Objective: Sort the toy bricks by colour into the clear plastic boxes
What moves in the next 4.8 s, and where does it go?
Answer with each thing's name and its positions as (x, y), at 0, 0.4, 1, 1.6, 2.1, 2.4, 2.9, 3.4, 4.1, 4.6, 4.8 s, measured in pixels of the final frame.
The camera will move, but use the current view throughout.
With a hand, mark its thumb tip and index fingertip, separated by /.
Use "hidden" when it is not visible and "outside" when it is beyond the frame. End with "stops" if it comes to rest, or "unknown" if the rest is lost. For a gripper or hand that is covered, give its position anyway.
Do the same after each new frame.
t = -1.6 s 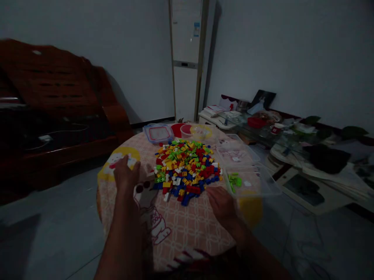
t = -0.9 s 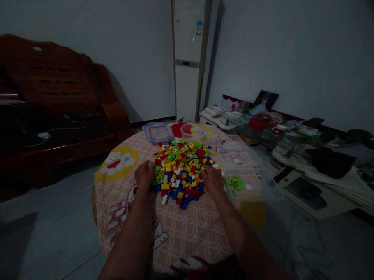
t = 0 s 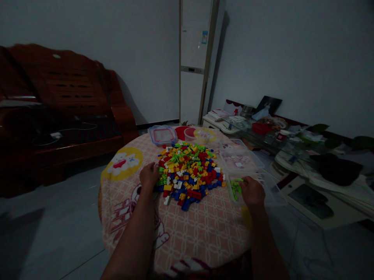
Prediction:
green toy brick: hidden hidden hidden hidden (220, 172) (238, 179) hidden hidden hidden hidden hidden
right hand: (242, 183)/(241, 181) (230, 176)/(225, 174) (201, 179)/(198, 175) (202, 180)/(200, 176) (221, 175)/(218, 172) (239, 179)/(237, 176) (201, 170)/(202, 170) (203, 170)/(202, 169) (230, 163)/(229, 160) (199, 166)/(196, 163) (201, 166)/(197, 166)

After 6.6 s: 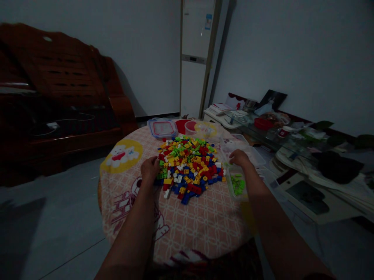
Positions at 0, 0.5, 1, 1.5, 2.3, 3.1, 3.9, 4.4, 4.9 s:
right hand: (231, 162)/(230, 158) (230, 160)/(228, 160) (230, 161)/(226, 161) (239, 159)/(235, 158) (189, 186)/(185, 180) (197, 186)/(192, 183) (222, 162)/(219, 159) (192, 172)/(191, 169) (196, 170)/(195, 168)

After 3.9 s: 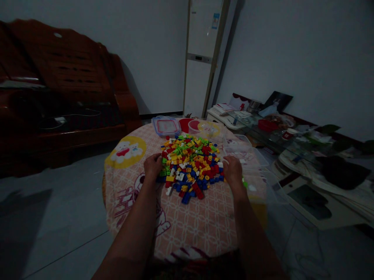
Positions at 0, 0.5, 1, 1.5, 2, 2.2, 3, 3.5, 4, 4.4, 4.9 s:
yellow toy brick: hidden hidden hidden hidden hidden hidden (233, 156) (240, 161) stops
right hand: (225, 162)/(222, 159) (194, 171)/(193, 168) (199, 169)/(198, 167) (234, 161)/(233, 154) (210, 170)/(207, 168) (209, 171)/(206, 168) (233, 159)/(232, 158) (242, 162)/(239, 162) (212, 170)/(209, 169) (206, 170)/(205, 171) (217, 164)/(214, 164)

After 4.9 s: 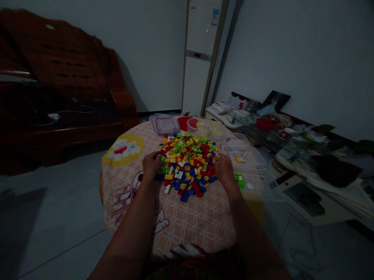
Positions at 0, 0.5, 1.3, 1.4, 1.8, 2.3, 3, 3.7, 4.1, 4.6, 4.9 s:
yellow toy brick: hidden (219, 160) (232, 154) stops
right hand: (215, 162)/(212, 163) (217, 162)/(214, 159) (197, 168)/(195, 161) (185, 183)/(185, 172) (183, 183)/(179, 177) (192, 166)/(191, 157) (194, 160)/(191, 153) (205, 182)/(206, 169) (204, 165)/(204, 155) (205, 177)/(208, 166) (201, 164)/(201, 154)

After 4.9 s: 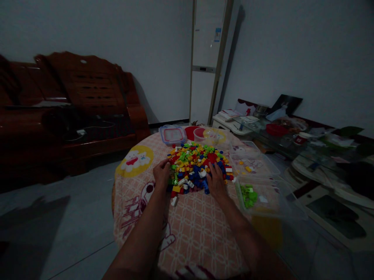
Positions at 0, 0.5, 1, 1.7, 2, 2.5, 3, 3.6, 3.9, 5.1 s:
left hand: (168, 164)/(170, 160) (173, 159)/(174, 156) (182, 158)/(182, 155) (181, 159)/(181, 155) (181, 159)/(182, 156) (180, 158)/(181, 154) (181, 160)/(181, 156) stops
right hand: (209, 173)/(209, 163) (212, 175)/(210, 168) (216, 181)/(213, 173) stops

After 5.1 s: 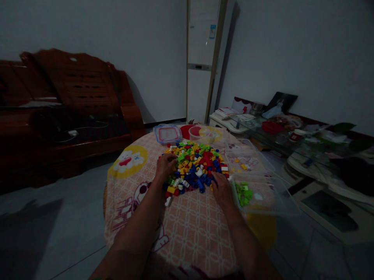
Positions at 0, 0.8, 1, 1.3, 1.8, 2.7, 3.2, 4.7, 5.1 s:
yellow toy brick: hidden (184, 157) (196, 157) (233, 158) (239, 163) stops
yellow toy brick: hidden hidden hidden hidden hidden (186, 163) (216, 160) (235, 162) (235, 162)
left hand: (176, 160)/(177, 158) (185, 159)/(185, 156) (198, 158)/(198, 155) (225, 158)/(229, 148) (190, 159)/(192, 158) (185, 161)/(186, 161) (214, 159)/(216, 158) (183, 170)/(183, 170) (185, 162)/(182, 164)

